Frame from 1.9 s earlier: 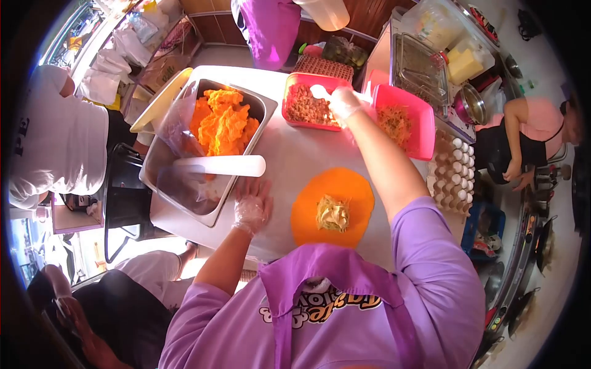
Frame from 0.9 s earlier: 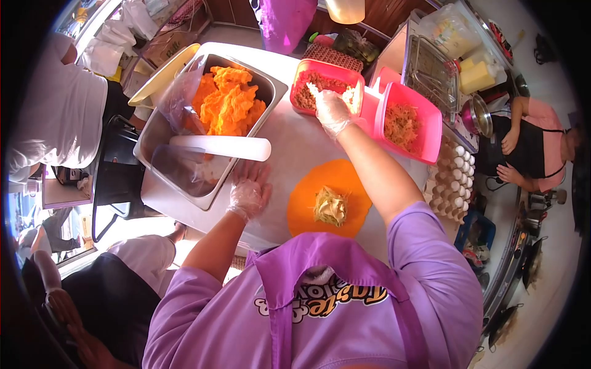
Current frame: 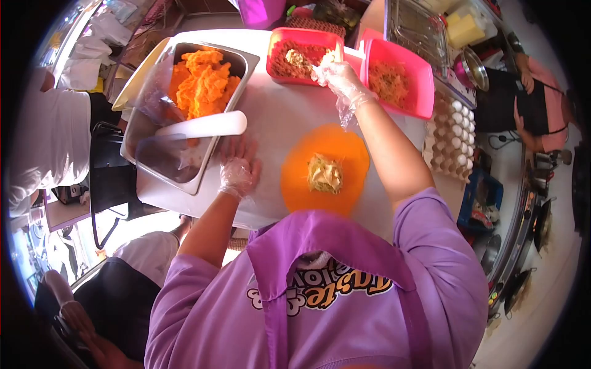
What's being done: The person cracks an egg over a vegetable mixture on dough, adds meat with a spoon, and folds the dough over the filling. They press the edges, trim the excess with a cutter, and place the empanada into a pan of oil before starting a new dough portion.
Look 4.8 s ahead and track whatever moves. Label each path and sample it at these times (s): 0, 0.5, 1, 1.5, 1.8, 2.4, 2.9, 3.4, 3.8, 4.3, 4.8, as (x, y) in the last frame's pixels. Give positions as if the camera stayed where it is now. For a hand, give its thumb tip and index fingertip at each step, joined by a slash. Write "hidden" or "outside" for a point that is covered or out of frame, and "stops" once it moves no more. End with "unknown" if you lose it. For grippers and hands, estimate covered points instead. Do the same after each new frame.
white plastic spoon: (307, 64) (343, 171) (335, 186) (345, 101) (327, 63) (314, 71) (324, 66) (338, 161) (335, 176) (344, 172) (328, 67)
right hand: (318, 70)/(313, 74) (353, 179)/(349, 175) (352, 200)/(347, 188) (359, 123)/(353, 110) (339, 71)/(339, 71) (311, 68)/(316, 78) (330, 63)/(326, 65) (352, 164)/(347, 169) (347, 191)/(345, 181) (352, 193)/(349, 176) (325, 73)/(329, 85)

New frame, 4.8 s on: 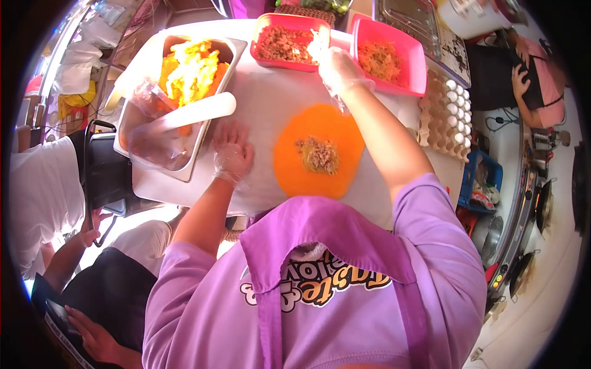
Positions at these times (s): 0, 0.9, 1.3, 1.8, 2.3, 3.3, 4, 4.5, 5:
white plastic spoon: (317, 48) (304, 45) (335, 142) (329, 157) (327, 68) (311, 58) stops
right hand: (314, 53)/(318, 66) (329, 54)/(318, 50) (350, 148)/(343, 146) (348, 174)/(338, 162) (344, 84)/(339, 77) (312, 129)/(301, 126) (301, 150)/(299, 143) (300, 142)/(295, 142) (314, 143)/(312, 138)

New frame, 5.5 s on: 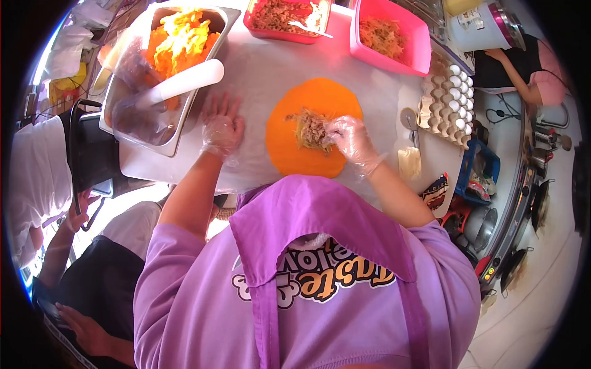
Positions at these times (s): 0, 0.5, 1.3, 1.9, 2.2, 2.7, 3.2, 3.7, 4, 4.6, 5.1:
right hand: (333, 133)/(328, 128) (308, 120)/(305, 107) (291, 111)/(289, 109) (311, 119)/(311, 110) (299, 122)/(298, 111) (303, 118)/(306, 112) (333, 149)/(336, 126) (323, 158)/(336, 143) (331, 151)/(336, 141) (333, 141)/(337, 130) (318, 150)/(329, 103)

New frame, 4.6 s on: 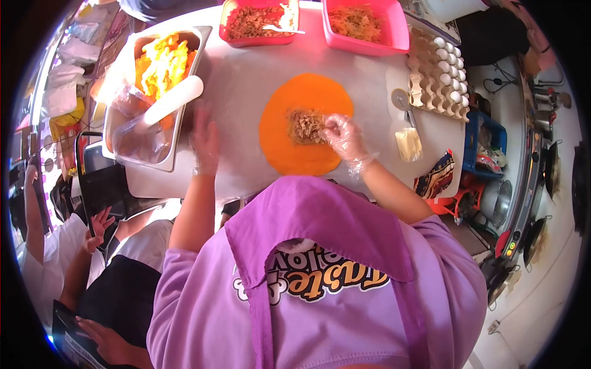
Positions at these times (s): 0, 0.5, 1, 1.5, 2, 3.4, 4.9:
left hand: (214, 122)/(199, 103) (294, 148)/(292, 102) (303, 141)/(304, 102) (303, 146)/(302, 106) (288, 146)/(291, 102) (271, 121)/(289, 110) (269, 161)/(284, 152)
right hand: (325, 133)/(327, 122) (312, 145)/(314, 97) (315, 143)/(312, 101) (309, 135)/(307, 112) (331, 135)/(331, 123) (350, 119)/(336, 108) (326, 146)/(320, 129)

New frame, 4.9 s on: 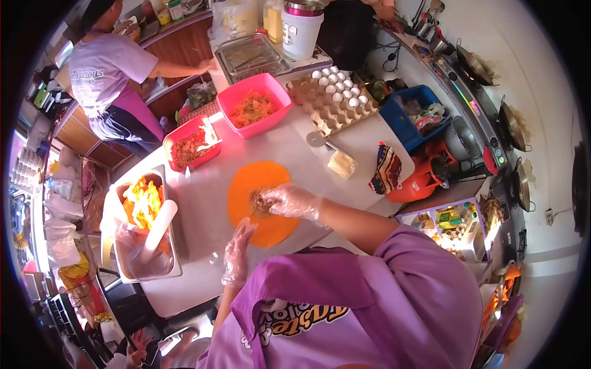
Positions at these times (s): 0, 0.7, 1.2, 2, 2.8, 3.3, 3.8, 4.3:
left hand: (241, 235)/(250, 226) (261, 217)/(290, 217) (390, 178)/(378, 148) (379, 201)/(379, 188) (369, 220)/(358, 181) (380, 196)/(384, 181) (392, 183)/(392, 177) (367, 216)/(364, 202)
right hand: (274, 205)/(264, 197) (369, 199)/(373, 193) (374, 185)/(377, 167) (380, 175)/(382, 173) (367, 174)/(374, 166) (373, 154)/(373, 146) (377, 173)/(377, 155) (392, 166)/(395, 163)

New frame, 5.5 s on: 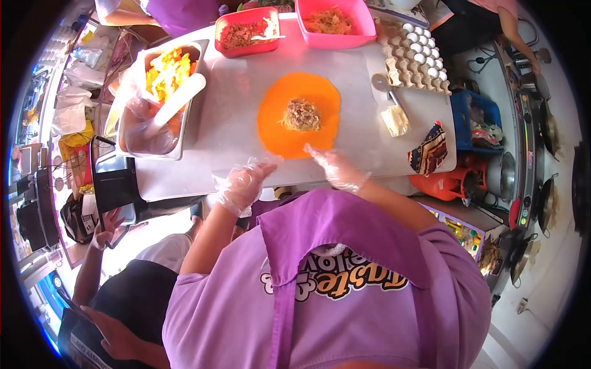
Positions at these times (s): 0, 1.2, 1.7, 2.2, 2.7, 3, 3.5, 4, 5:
round orange dough sheet with filling: (299, 115) (304, 114) (305, 116) (304, 107) (301, 101) (302, 99) (304, 101) (305, 106) (307, 99)
clear plastic sheet: (294, 115) (298, 113) (301, 115) (298, 109) (280, 110) (291, 104) (287, 96) (284, 105) (288, 88)
left hand: (257, 176)/(275, 163) (273, 153)/(284, 147) (298, 111)/(304, 98) (266, 100)/(272, 84) (261, 127)/(277, 100) (260, 102)/(275, 76) (253, 109)/(265, 92) (284, 144)/(292, 137) (306, 110)/(314, 79)
right hand: (314, 159)/(306, 143) (319, 144)/(322, 145) (320, 145)/(319, 145) (320, 133)/(322, 132) (315, 120)/(319, 119) (315, 120)/(317, 119) (310, 106)/(310, 106) (309, 102)/(305, 101) (308, 76)/(304, 75)

